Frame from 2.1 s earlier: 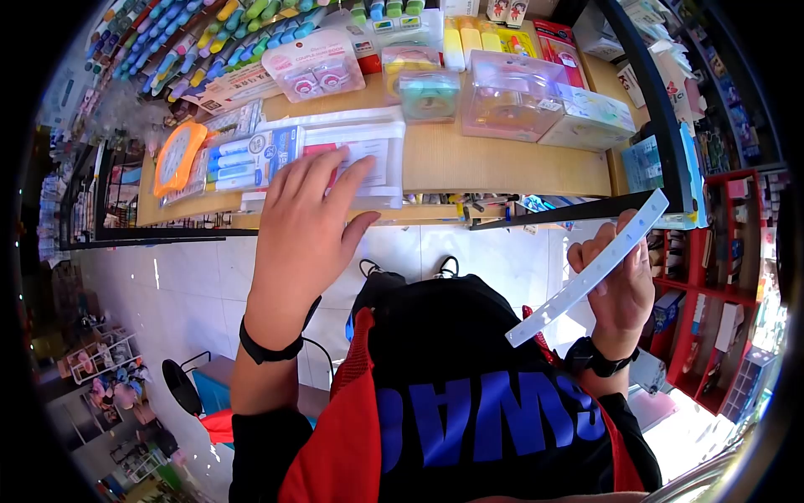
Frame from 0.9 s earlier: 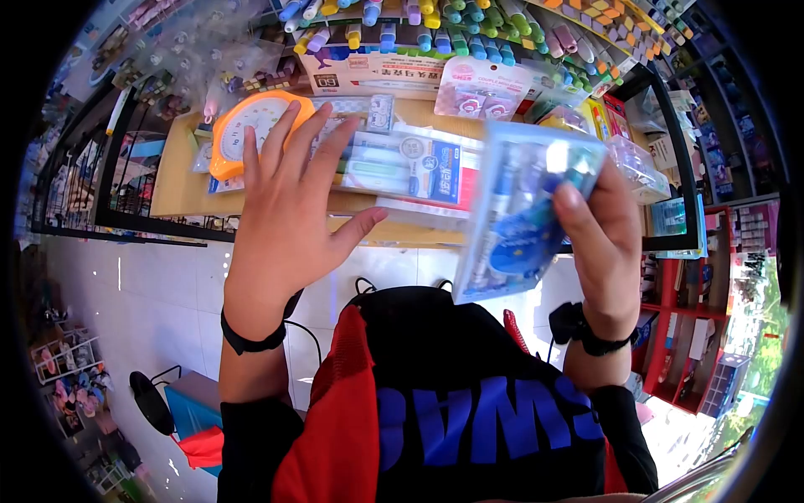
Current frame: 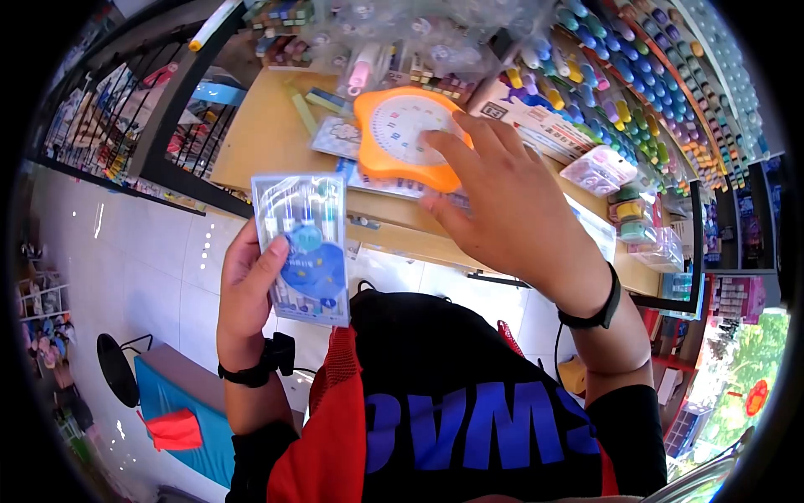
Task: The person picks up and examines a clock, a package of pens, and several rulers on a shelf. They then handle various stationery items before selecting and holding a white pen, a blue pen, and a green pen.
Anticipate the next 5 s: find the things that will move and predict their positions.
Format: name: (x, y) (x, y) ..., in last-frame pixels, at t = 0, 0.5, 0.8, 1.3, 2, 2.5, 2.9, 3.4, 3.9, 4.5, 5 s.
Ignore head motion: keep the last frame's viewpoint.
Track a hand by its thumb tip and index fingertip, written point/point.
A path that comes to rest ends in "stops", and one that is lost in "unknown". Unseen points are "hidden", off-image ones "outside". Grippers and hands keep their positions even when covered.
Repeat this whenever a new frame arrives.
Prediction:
clear blue box of pens: (304, 249) (229, 198) (227, 177) (246, 173) (244, 197) stops
orange toy clock: (412, 136) (411, 137) (415, 137) (477, 167) (464, 167) (467, 200) stops
blue square pen: (329, 98) (329, 98) (329, 98) (329, 98) hidden hidden hidden (324, 112) (328, 106) (327, 103) (283, 112)
ruler set in clear patterned sleeve: (342, 138) (342, 138) (342, 138) (342, 138) (342, 138) (354, 141) (368, 143) (368, 143) hidden hidden hidden
left hand: (279, 238)/(291, 208) (244, 176)/(232, 146) (267, 181)/(225, 138) (270, 167)/(242, 132) (290, 120)/(322, 87) (300, 144)/(331, 100) (303, 139)/(328, 101) (304, 125)/(325, 102) (311, 119)/(326, 98) (290, 107)/(298, 88) (230, 129)/(229, 110)
right hand: (441, 190)/(444, 137) (429, 187)/(438, 150) (441, 185)/(447, 154) (510, 218)/(516, 188) (469, 214)/(484, 169) (357, 209)/(340, 163) (369, 203)/(351, 160) (365, 198)/(355, 152) (334, 214)/(301, 177) (320, 225)/(303, 176) (312, 226)/(306, 172)

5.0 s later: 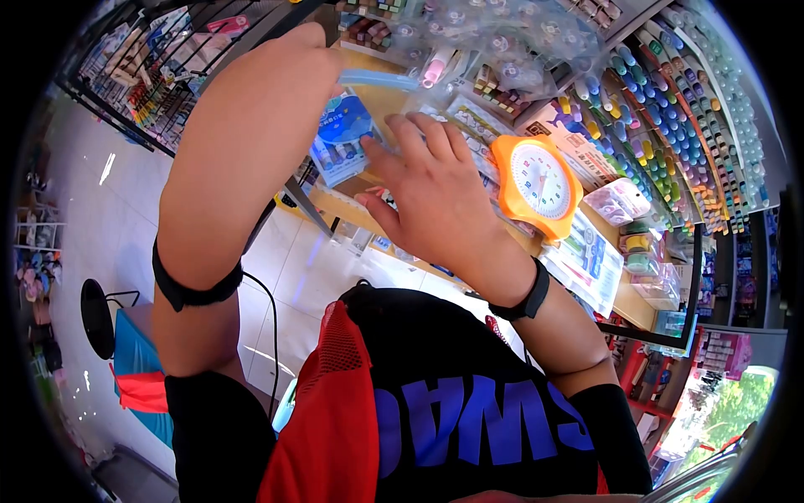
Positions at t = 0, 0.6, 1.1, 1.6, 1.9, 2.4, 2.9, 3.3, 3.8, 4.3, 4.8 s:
blue square pen: (377, 79) (441, 274) (509, 228) (468, 111) (448, 107) (451, 109) (454, 110) (453, 109) (457, 111) (469, 108) (528, 139)
yellow-green square pen: hidden hidden (457, 194) (426, 79) (418, 76) (425, 80) (427, 81) (425, 82) (428, 82) (438, 71) (518, 80)
pale green square pen: hidden hidden hidden hidden hidden (410, 116) (409, 111) (410, 109) (401, 91) (378, 73) (390, 198)
left hand: (325, 78)/(325, 62) (388, 280)/(415, 250) (364, 158)/(388, 103) (400, 110)/(406, 93) (401, 110)/(408, 97) (394, 119)/(411, 103) (384, 102)/(409, 94) (394, 105)/(399, 95) (369, 75)/(372, 63) (311, 63)/(318, 52) (303, 224)/(289, 202)
right hand: (367, 194)/(375, 142) (415, 287)/(393, 254) (479, 231)/(506, 258) (446, 143)/(482, 140) (429, 144)/(465, 129) (421, 158)/(469, 132) (429, 157)/(471, 133) (430, 155)/(471, 135) (437, 151)/(473, 132) (454, 117)/(483, 129) (463, 160)/(495, 180)

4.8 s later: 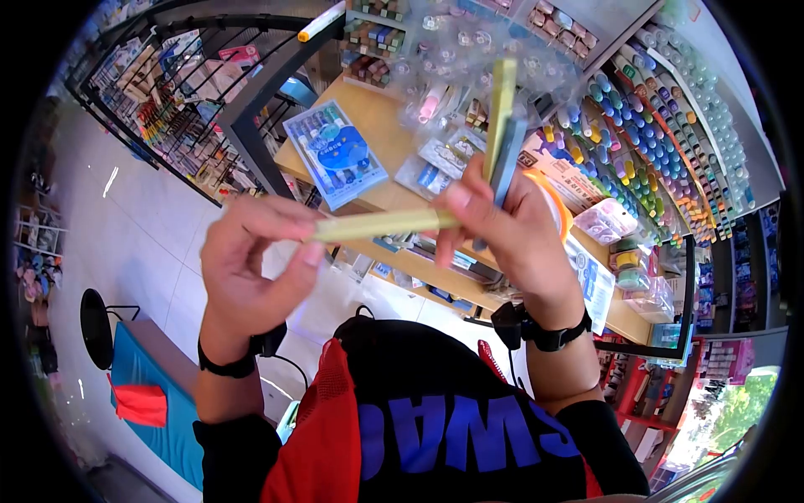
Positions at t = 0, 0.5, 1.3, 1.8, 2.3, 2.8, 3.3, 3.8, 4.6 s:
blue square pen: (505, 170) (512, 226) (445, 262) (257, 277) (150, 230) (282, 136) (338, 66) (337, 68) hidden
yellow-green square pen: (500, 116) (514, 180) (424, 219) (133, 259) (120, 171) (166, 135) (159, 162) (158, 184) (159, 190)
pale green square pen: (387, 224) (397, 213) (389, 184) (117, 236) (127, 180) (169, 159) (166, 178) (165, 199) (166, 205)
left hand: (312, 245)/(301, 225) (432, 228)/(448, 204) (414, 205)/(447, 187) (128, 253)/(151, 270) (141, 211)/(131, 198) (178, 160)/(181, 145) (171, 184)/(178, 166) (170, 202)/(178, 187) (165, 208)/(192, 186)
right hand: (449, 191)/(479, 206) (442, 242)/(475, 255) (443, 266)/(397, 291) (240, 257)/(230, 254) (140, 252)/(146, 226) (289, 213)/(282, 182) (337, 95)/(345, 99) (318, 98)/(333, 85) (349, 70)/(354, 66)

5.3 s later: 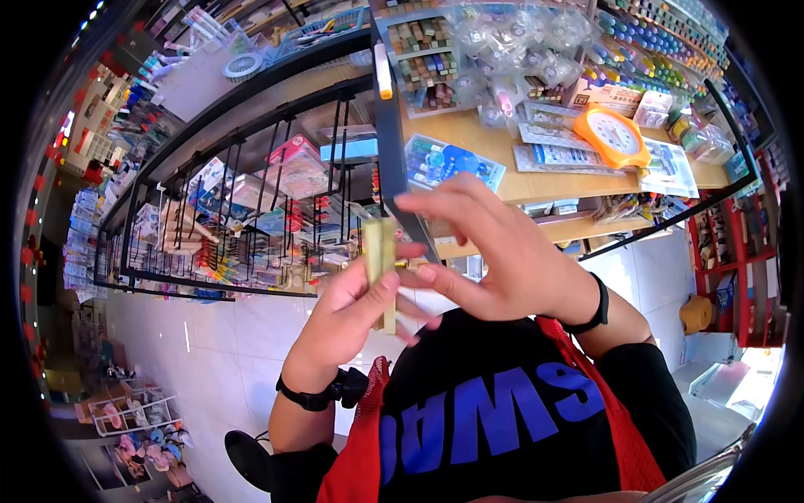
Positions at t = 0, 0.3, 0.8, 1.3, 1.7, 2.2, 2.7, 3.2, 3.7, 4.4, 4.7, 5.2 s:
yellow-green square pen: (373, 270) (389, 264) (314, 234) (319, 258) (322, 268) (333, 272) (348, 273) (358, 278) (393, 254) (435, 83) (418, 78) (442, 75)
pale green square pen: (389, 277) (425, 284) (457, 206) (461, 112) (432, 100) (436, 89) hidden hidden hidden hidden hidden hidden
left hand: (398, 276)/(426, 255) (410, 284)/(430, 276) (326, 232)/(360, 229) (317, 255)/(334, 254) (319, 268)/(334, 264) (325, 275)/(345, 261) (331, 277)/(350, 253) (340, 279)/(356, 254) (393, 264)/(391, 236) outside outside outside
right hand: (418, 260)/(408, 208) (459, 273)/(462, 252) (509, 202)/(512, 192) (471, 119)/(479, 117) (440, 129)/(446, 125) (438, 118)/(436, 113) (440, 109)/(437, 101) (446, 128)/(436, 109) (429, 306)/(397, 254) (449, 92)/(458, 97) (426, 93)/(440, 95) (445, 85)/(450, 86)

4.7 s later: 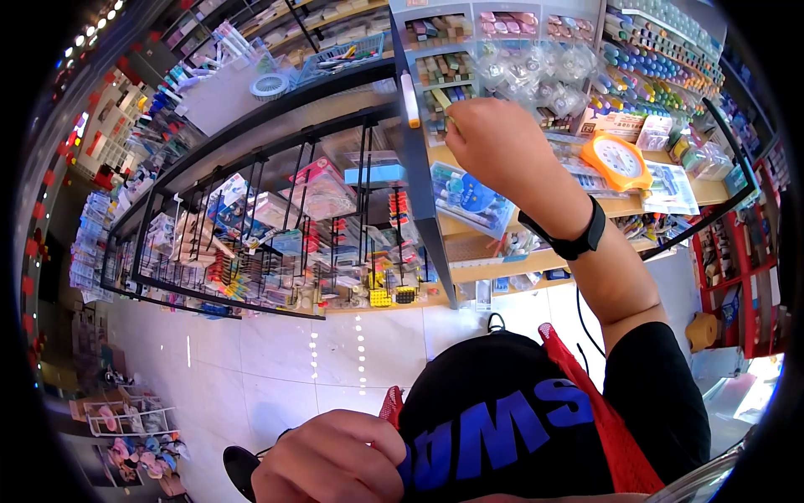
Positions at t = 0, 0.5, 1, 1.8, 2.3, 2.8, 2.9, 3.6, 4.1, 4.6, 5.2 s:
yellow-green square pen: (447, 108) (472, 108) (472, 79) (492, 117) (449, 104) (453, 110) (453, 107) (474, 142) (472, 135) (464, 136) (465, 138)
left hand: outside outside outside outside outside (448, 479)/(446, 465) (459, 447)/(479, 436) (522, 306)/(532, 287) (498, 230)/(484, 199) (500, 231)/(488, 201) (488, 235)/(487, 204)
right hand: (454, 123)/(465, 125) (475, 117)/(479, 118) (474, 82)/(484, 85) (500, 121)/(500, 111) (467, 124)/(471, 125) (452, 116)/(455, 109) (455, 113)/(457, 105) (482, 147)/(484, 140) (477, 145)/(476, 134) (468, 140)/(476, 145) (475, 136)/(478, 136)

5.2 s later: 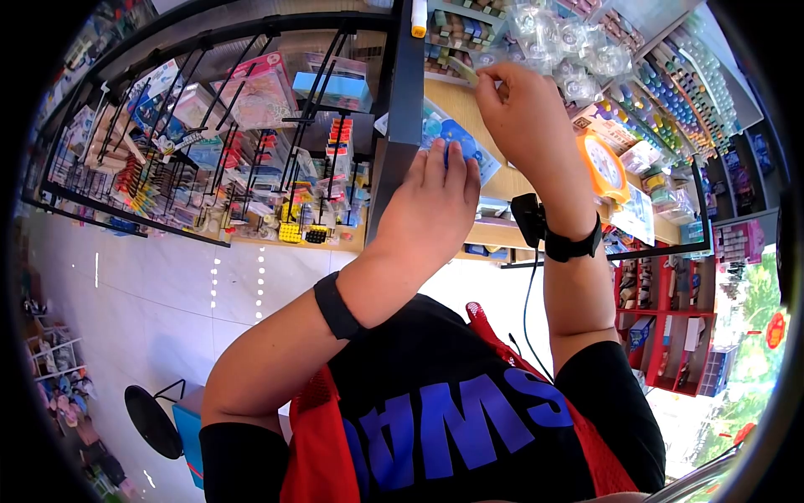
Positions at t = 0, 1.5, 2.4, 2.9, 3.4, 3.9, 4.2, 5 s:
right hand: (484, 76)/(484, 79) (465, 76)/(471, 81) (473, 81)/(473, 80) (472, 93)/(461, 85) (466, 94)/(459, 93) (483, 93)/(472, 72) (478, 76)/(476, 71) (454, 84)/(466, 58)

